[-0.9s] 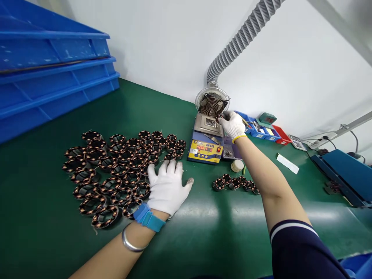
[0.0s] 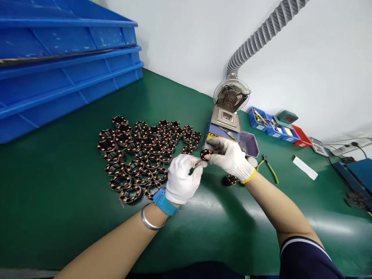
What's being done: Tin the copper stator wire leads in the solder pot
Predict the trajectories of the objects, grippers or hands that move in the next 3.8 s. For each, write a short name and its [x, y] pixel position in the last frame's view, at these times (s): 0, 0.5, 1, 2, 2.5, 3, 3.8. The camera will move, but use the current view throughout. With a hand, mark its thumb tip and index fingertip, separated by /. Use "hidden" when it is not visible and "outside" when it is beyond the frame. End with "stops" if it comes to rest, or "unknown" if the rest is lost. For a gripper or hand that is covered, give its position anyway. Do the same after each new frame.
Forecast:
copper-wound stator ring: [206, 155] [240, 113] [239, 114] [285, 176] [273, 185] [278, 196] [278, 196]
left hand: [201, 164]/[202, 164] [201, 166]/[198, 157] [198, 164]/[194, 158] [207, 181]/[204, 179] [210, 191]/[213, 169] [212, 187]/[210, 179] [213, 186]/[217, 170]
right hand: [206, 156]/[207, 141] [238, 116]/[242, 109] [236, 118]/[241, 111] [288, 176]/[283, 171] [268, 187]/[268, 177] [222, 191]/[220, 173] [213, 186]/[212, 173]

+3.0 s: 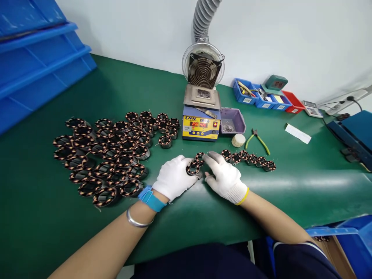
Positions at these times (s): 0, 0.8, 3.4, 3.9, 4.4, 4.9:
copper-wound stator ring: [194, 167] [195, 168] hidden [244, 178] [222, 161] [209, 152]
left hand: [198, 172]/[195, 164] [196, 171]/[198, 154] unknown
right hand: [208, 174]/[203, 156] [194, 170]/[193, 158] unknown

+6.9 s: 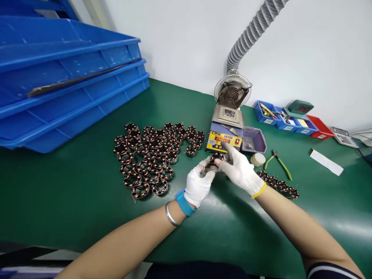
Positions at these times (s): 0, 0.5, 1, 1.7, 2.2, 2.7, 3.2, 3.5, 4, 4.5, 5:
copper-wound stator ring: [217, 160] [233, 150] [240, 106] [238, 107] [254, 152] [272, 207] [277, 206] stops
copper-wound stator ring: [191, 150] [191, 150] [205, 158] [211, 164] [209, 169] [218, 181] [218, 183] [221, 188] [223, 188] [234, 182] [233, 177]
left hand: [218, 168]/[215, 157] [215, 166]/[210, 154] [215, 172]/[209, 157] [217, 174]/[213, 165] [213, 172]/[209, 170] [220, 196]/[215, 160] [220, 190]/[222, 177] [226, 196]/[228, 176] [224, 194]/[225, 180] [222, 191]/[215, 198] [226, 188]/[219, 197]
right hand: [219, 156]/[222, 140] [231, 148]/[231, 141] [236, 108]/[238, 107] [236, 109]/[238, 108] [255, 150]/[247, 143] [264, 206]/[262, 194] [223, 202]/[228, 181] [227, 189]/[222, 180] [227, 196]/[229, 181] [235, 189]/[239, 178] [234, 183]/[239, 171]

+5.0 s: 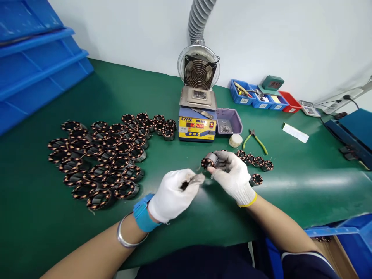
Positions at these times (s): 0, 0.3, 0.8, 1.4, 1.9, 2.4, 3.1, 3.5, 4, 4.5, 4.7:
copper-wound stator ring: [209, 162] [202, 160] [211, 90] [181, 140] [202, 86] [202, 86] [181, 146] [196, 136] [203, 85] [207, 87] [207, 87]
copper-wound stator ring: [169, 133] [169, 133] [169, 133] [169, 133] [169, 133] [169, 133] [169, 133] [169, 133] [169, 133] [171, 136] [171, 141]
left hand: [199, 175]/[193, 186] [194, 171]/[195, 174] [204, 174]/[203, 178] [172, 147]/[175, 153] [187, 155]/[188, 159] [186, 154]/[188, 158] [181, 154]/[181, 141] [180, 151]/[177, 139] [184, 150]/[176, 137] [185, 149]/[178, 136] [184, 148]/[174, 135]
right hand: [208, 168]/[213, 154] [201, 164]/[208, 152] [206, 93]/[212, 86] [182, 146]/[185, 134] [200, 95]/[202, 83] [204, 93]/[204, 82] [177, 145]/[181, 135] [191, 133]/[194, 128] [200, 88]/[205, 82] [202, 87]/[208, 84] [203, 88]/[209, 84]

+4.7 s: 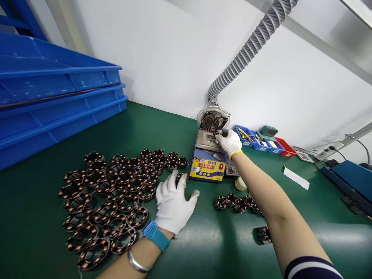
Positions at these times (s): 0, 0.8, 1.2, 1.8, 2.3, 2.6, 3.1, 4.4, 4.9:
copper-wound stator ring: [219, 134] [249, 235] [252, 231] stops
copper-wound stator ring: [181, 179] [196, 210] [200, 217] [199, 214] [213, 205] [213, 208] [215, 209] [218, 130] [219, 131]
left hand: [194, 190]/[186, 175] [204, 217]/[195, 194] [205, 225]/[205, 207] [203, 219]/[203, 194] [202, 216]/[195, 227] [205, 212]/[201, 216] [211, 222]/[207, 232] [207, 215]/[207, 217] [204, 204]/[202, 195]
right hand: [217, 135]/[221, 132] [252, 232]/[246, 227] [217, 230]/[214, 212] [200, 220]/[204, 205] [212, 213]/[216, 198] [213, 217]/[217, 201] [214, 217]/[218, 202] [217, 138]/[218, 129] [216, 137]/[219, 130]

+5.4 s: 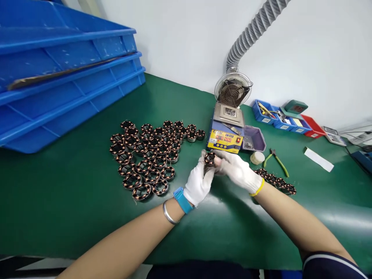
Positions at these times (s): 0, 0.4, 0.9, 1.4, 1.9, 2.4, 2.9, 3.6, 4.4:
copper-wound stator ring: [211, 160] [232, 129] [240, 97] [249, 101] [240, 103] [239, 104] [243, 100] [251, 113] [241, 107]
left hand: [212, 168]/[208, 152] [217, 167]/[207, 151] [218, 169]/[212, 153] [218, 170]/[213, 154] [218, 170]/[214, 154] [219, 169]/[214, 155] [219, 170]/[214, 154] stops
right hand: [212, 159]/[211, 157] [229, 132]/[229, 123] [240, 105]/[236, 102] [247, 100]/[250, 97] [237, 104]/[238, 101] [236, 104]/[238, 100] [238, 102]/[240, 99] [251, 112]/[252, 109] [238, 108]/[239, 106]

